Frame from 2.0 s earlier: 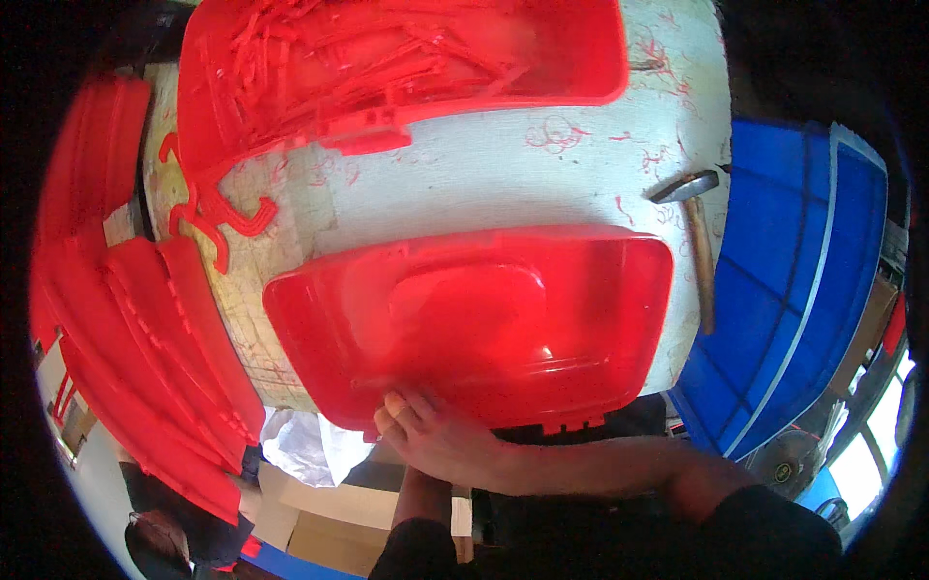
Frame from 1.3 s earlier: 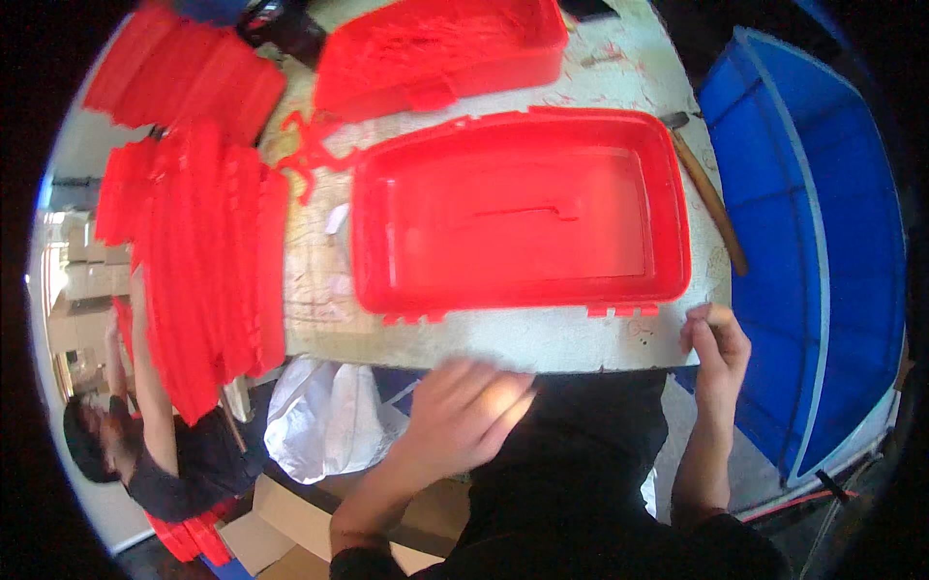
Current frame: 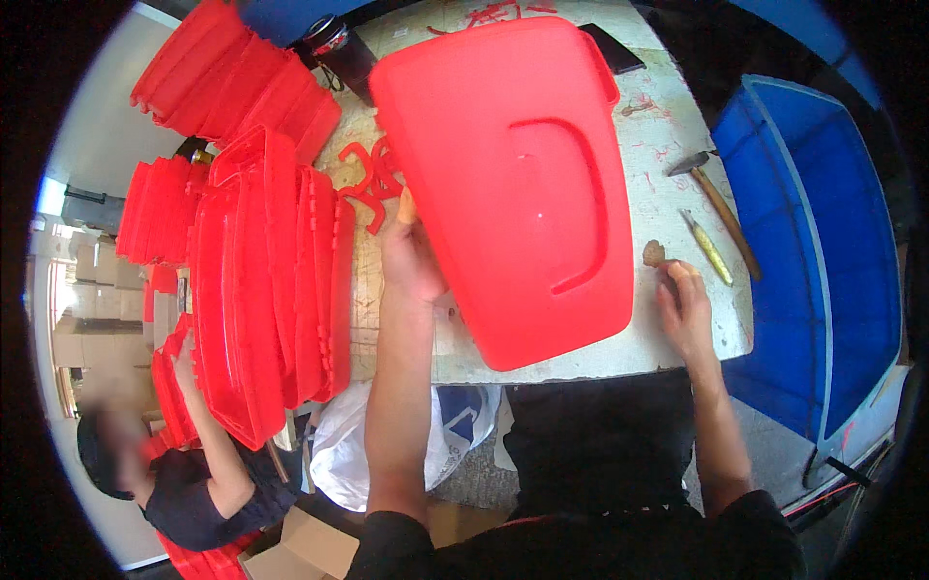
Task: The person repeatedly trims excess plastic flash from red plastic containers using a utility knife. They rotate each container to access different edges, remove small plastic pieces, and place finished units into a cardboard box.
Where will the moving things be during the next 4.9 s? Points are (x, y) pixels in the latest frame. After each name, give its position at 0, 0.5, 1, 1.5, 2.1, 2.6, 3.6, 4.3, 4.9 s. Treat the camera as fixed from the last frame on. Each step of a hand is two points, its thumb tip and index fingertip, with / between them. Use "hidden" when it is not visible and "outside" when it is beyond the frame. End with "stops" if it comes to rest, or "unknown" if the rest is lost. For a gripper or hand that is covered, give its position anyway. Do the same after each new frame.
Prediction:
red plastic toolbox lid: (511, 196) (596, 238) (595, 258) (595, 258) (595, 258) (529, 290) (596, 360) (598, 363) (599, 368)
small red plastic strip: hidden hidden hidden hidden (737, 253) (729, 398) (564, 240) hidden hidden
left hand: (404, 193)/(442, 175) (635, 328)/(615, 330) (482, 78)/(477, 75) (482, 103)/(472, 93) (712, 284)/(710, 281) (587, 183)/(570, 163) (564, 263)/(558, 241) (568, 258)/(551, 241) (560, 245)/(546, 240)
right hand: (666, 286)/(668, 264) (714, 311)/(714, 297) (710, 328)/(711, 318) (706, 330)/(707, 323) (759, 257)/(744, 238) (742, 378)/(719, 390) (579, 256)/(586, 250) (595, 255)/(597, 246) (592, 255)/(602, 256)

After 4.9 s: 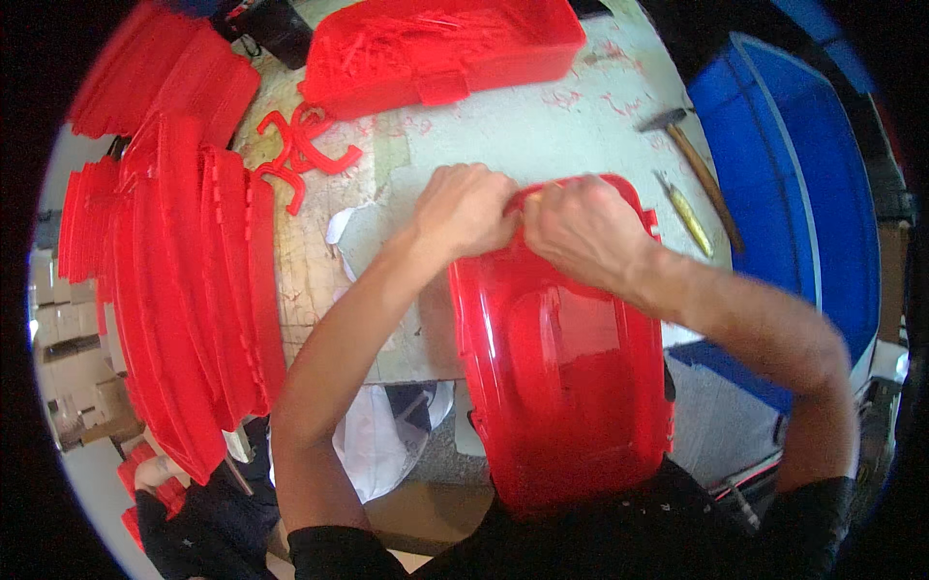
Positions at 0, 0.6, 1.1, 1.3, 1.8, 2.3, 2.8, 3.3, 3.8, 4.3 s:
red plastic toolbox lid: (563, 351) (569, 338) (568, 329) (565, 323) (542, 272) (550, 254) (504, 281) (530, 329) (535, 338) (537, 339)
small red plastic strip: hidden hidden hidden hidden (730, 89) (734, 286) (682, 233) hidden hidden hidden
left hand: (511, 213)/(495, 206) (513, 205)/(498, 198) (545, 209)/(519, 201) (524, 208)/(501, 200) (409, 350)/(380, 351) (632, 169)/(657, 145) (390, 176)/(389, 166) (486, 215)/(465, 181) (501, 214)/(472, 200) (498, 211)/(474, 202)
right hand: (552, 225)/(564, 225) (556, 204)/(561, 205) (493, 34)/(500, 34) (482, 34)/(484, 34) (754, 121)/(717, 59) (734, 303)/(732, 292) (690, 249)/(683, 251) (520, 194)/(530, 187) (519, 204)/(535, 201) (529, 204)/(541, 202)

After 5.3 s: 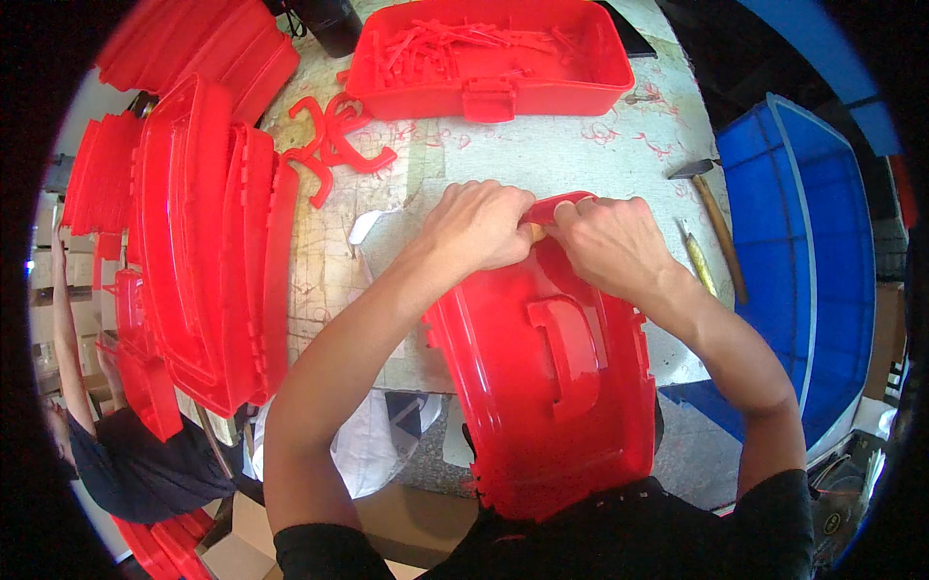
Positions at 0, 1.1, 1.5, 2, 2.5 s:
red plastic toolbox lid: (546, 362) (548, 360) (546, 358) (521, 389) (472, 291)
left hand: (529, 230)/(513, 217) (523, 224)/(514, 216) (524, 222)/(510, 215) (506, 223)/(514, 218) (350, 265)/(352, 250)
right hand: (571, 230)/(579, 231) (571, 220)/(584, 226) (568, 223)/(576, 221) (533, 340)/(514, 321) (811, 360)/(824, 314)

